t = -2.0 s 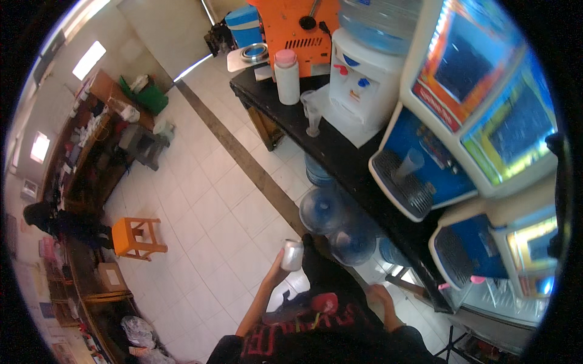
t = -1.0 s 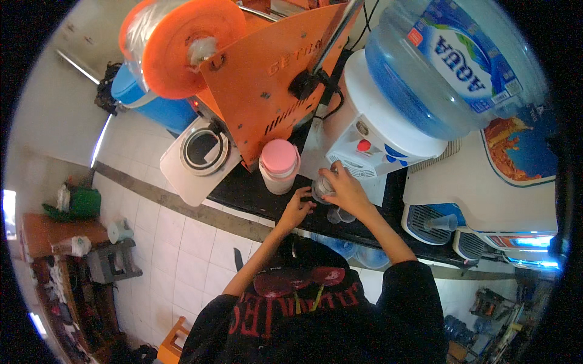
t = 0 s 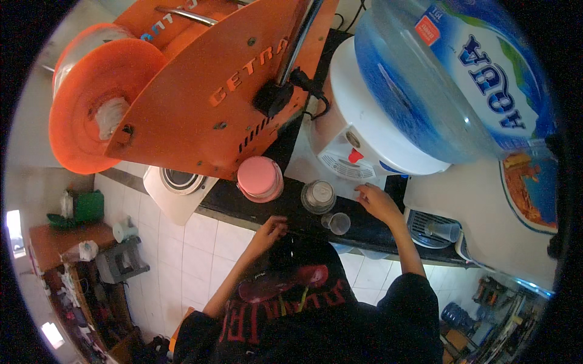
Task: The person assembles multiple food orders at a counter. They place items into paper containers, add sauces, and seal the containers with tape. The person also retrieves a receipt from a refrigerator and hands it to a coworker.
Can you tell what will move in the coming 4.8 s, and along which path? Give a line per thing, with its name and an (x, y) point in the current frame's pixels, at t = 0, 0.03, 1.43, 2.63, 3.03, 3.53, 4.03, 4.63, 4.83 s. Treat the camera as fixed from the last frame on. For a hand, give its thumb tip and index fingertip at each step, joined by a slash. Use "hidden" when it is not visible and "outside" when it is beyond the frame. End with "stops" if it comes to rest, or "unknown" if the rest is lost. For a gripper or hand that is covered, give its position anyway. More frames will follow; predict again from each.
left hand: (282, 227)/(284, 219) (279, 231)/(281, 224) outside outside outside outside outside outside outside
right hand: (356, 200)/(357, 192) (358, 200)/(360, 192) (210, 338)/(216, 337) outside/(180, 361) outside outside outside outside outside

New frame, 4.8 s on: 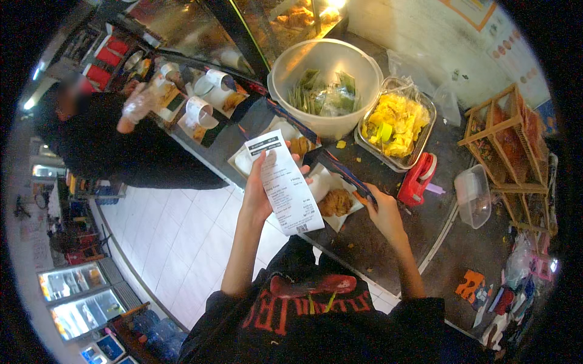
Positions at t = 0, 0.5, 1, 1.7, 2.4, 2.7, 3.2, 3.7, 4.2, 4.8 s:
printed order receipt: (285, 184) (269, 163) (231, 175) (242, 154) (228, 171) (273, 173) (289, 157) (285, 157) (280, 163) (278, 166)
blue and orange food box: (336, 193) (360, 197) stops
yellow-green measuring scoop: (385, 132) (385, 132) (385, 132) (385, 132) (385, 132) (385, 136) (410, 121) hidden hidden (384, 142)
green sauce packet: hidden hidden (348, 93) (310, 146) (357, 196) stops
left hand: (261, 150)/(287, 142) (258, 133)/(278, 135) (217, 155)/(233, 156) (259, 177)/(250, 167) (224, 153)/(233, 151) (237, 133)/(278, 134) (268, 117)/(300, 123) (265, 123)/(296, 126) (262, 130)/(289, 133) (262, 136)/(287, 139)
right hand: (368, 199)/(368, 186) (347, 105)/(344, 90) (350, 94)/(340, 86) (302, 128)/(304, 123) (377, 162)/(381, 156) (389, 145)/(395, 146) (406, 139)/(407, 136) (383, 151)/(385, 151) (384, 159)/(386, 160) (393, 145)/(391, 153)

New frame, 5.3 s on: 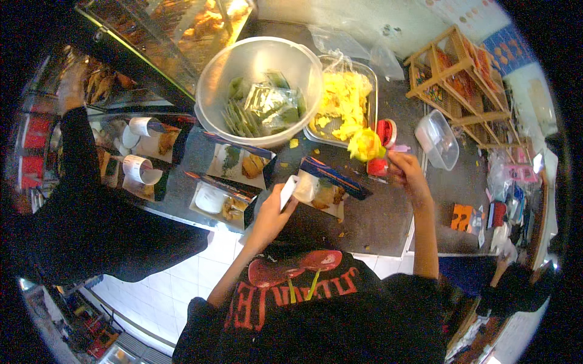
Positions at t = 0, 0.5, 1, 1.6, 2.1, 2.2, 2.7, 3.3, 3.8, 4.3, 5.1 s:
printed order receipt: (289, 191) (277, 227) (291, 219) (277, 200) (280, 209) (275, 213) (273, 221) (216, 240) (233, 237) (235, 235) (221, 249)
yellow-green measuring scoop: (364, 146) (336, 201) (354, 204) (329, 96) (329, 99) (331, 105) (336, 134) (354, 139) (329, 159) (243, 198) (312, 153)
left hand: (295, 203)/(288, 189) (291, 228)/(307, 211) (289, 229)/(294, 208) (282, 204)/(282, 196) (283, 214)/(285, 202) (279, 219)/(280, 207) (279, 229)/(271, 210) (219, 236)/(215, 230) (233, 225)/(226, 223) (233, 224)/(230, 220) (209, 239)/(220, 234)
right hand: (391, 154)/(389, 162) (348, 221)/(346, 215) (379, 207)/(376, 213) (329, 124)/(332, 125) (343, 112)/(345, 111) (343, 121)/(345, 121) (346, 141)/(347, 141) (367, 131)/(364, 136) (360, 161)/(353, 169) (261, 215)/(257, 208) (343, 165)/(337, 174)

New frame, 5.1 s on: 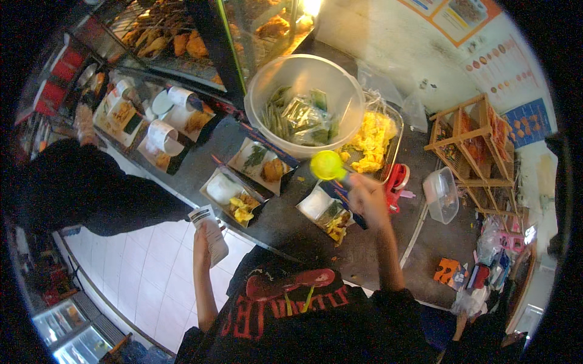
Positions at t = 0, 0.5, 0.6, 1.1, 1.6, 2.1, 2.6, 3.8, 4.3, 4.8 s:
printed order receipt: (210, 235) (214, 228) (212, 229) (208, 231) (242, 209) (251, 199) (414, 231) (402, 237) stops
yellow-green measuring scoop: (326, 166) (342, 159) (344, 159) (364, 158) (278, 166) (351, 160) hidden (353, 151) stops
left hand: (202, 222)/(213, 221) (205, 217)/(212, 214) (204, 218)/(212, 214) (206, 219)/(212, 215) (245, 209)/(241, 195) (228, 175)/(258, 167) (414, 191)/(423, 197) (384, 249)/(393, 227) (383, 248)/(390, 235) (320, 232)/(322, 221)
right hand: (354, 180)/(346, 188) (349, 159)/(350, 158) (350, 160)/(352, 161) (378, 154)/(375, 159) (293, 190)/(291, 180) (366, 186)/(359, 188) (393, 253)/(385, 250) (383, 255)/(385, 257) (466, 194)/(467, 194) (476, 193)/(478, 193)

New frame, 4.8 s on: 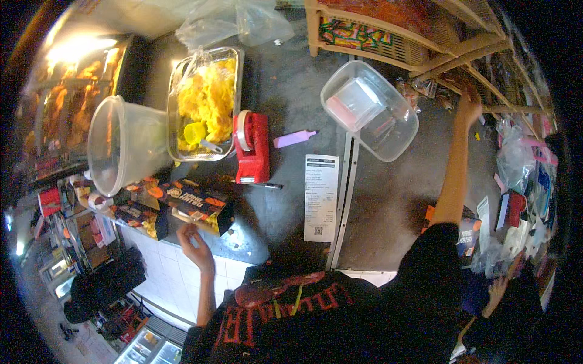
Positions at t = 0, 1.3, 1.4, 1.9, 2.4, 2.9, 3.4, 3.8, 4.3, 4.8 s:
blue and orange food box: (196, 207) (227, 225) (231, 220) (235, 219) (208, 219) (206, 204) (237, 212) (322, 242) (386, 235) (366, 247)
blue and orange food box: (138, 216) (138, 216) (138, 216) (138, 216) (138, 216) (138, 216) (138, 216) (138, 216) (162, 206) (212, 230)
left hand: (195, 232)/(188, 223) (199, 217)/(196, 207) (204, 212)/(202, 203) (212, 229)/(204, 210) (182, 211)/(197, 204) (175, 213)/(192, 204) (206, 211)/(236, 217) (274, 237)/(290, 225) (134, 207)/(135, 204) (189, 221)/(171, 205)
right hand: (463, 84)/(468, 84) (267, 220)/(259, 202) (266, 212)/(260, 199) (263, 228)/(269, 209) (218, 223)/(227, 202) (268, 190)/(271, 189) (241, 243)/(259, 241) (372, 251)/(373, 233) (405, 258)/(415, 248) (225, 229)/(239, 208)

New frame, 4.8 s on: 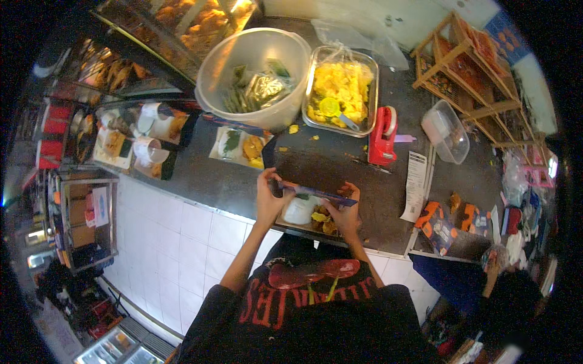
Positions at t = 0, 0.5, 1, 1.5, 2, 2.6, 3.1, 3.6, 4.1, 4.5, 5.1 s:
blue and orange food box: (311, 207) (322, 197) (316, 200) (306, 191) (305, 188) (394, 179) (437, 237) (443, 223) stops
blue and orange food box: (240, 145) (240, 145) (240, 145) (240, 145) (240, 145) (240, 145) (240, 145) (240, 143) (300, 191) (321, 205) (316, 200)
left hand: (292, 191)/(272, 170) (287, 189)/(286, 177) (279, 203)/(286, 184) (274, 200)/(274, 189) (274, 185)/(286, 182) (361, 169)/(380, 183) (432, 218)/(427, 208) (225, 130)/(206, 122) (283, 177)/(269, 155) (290, 191)/(291, 179) (291, 203)/(289, 178)
right hand: (330, 205)/(349, 185) (358, 196)/(358, 181) (352, 214)/(349, 192) (325, 200)/(338, 177) (385, 150)/(383, 148) (384, 207)/(399, 203) (448, 247)/(452, 239) (456, 224)/(465, 223) (314, 192)/(339, 174) (357, 203)/(362, 188) (341, 212)/(351, 192)

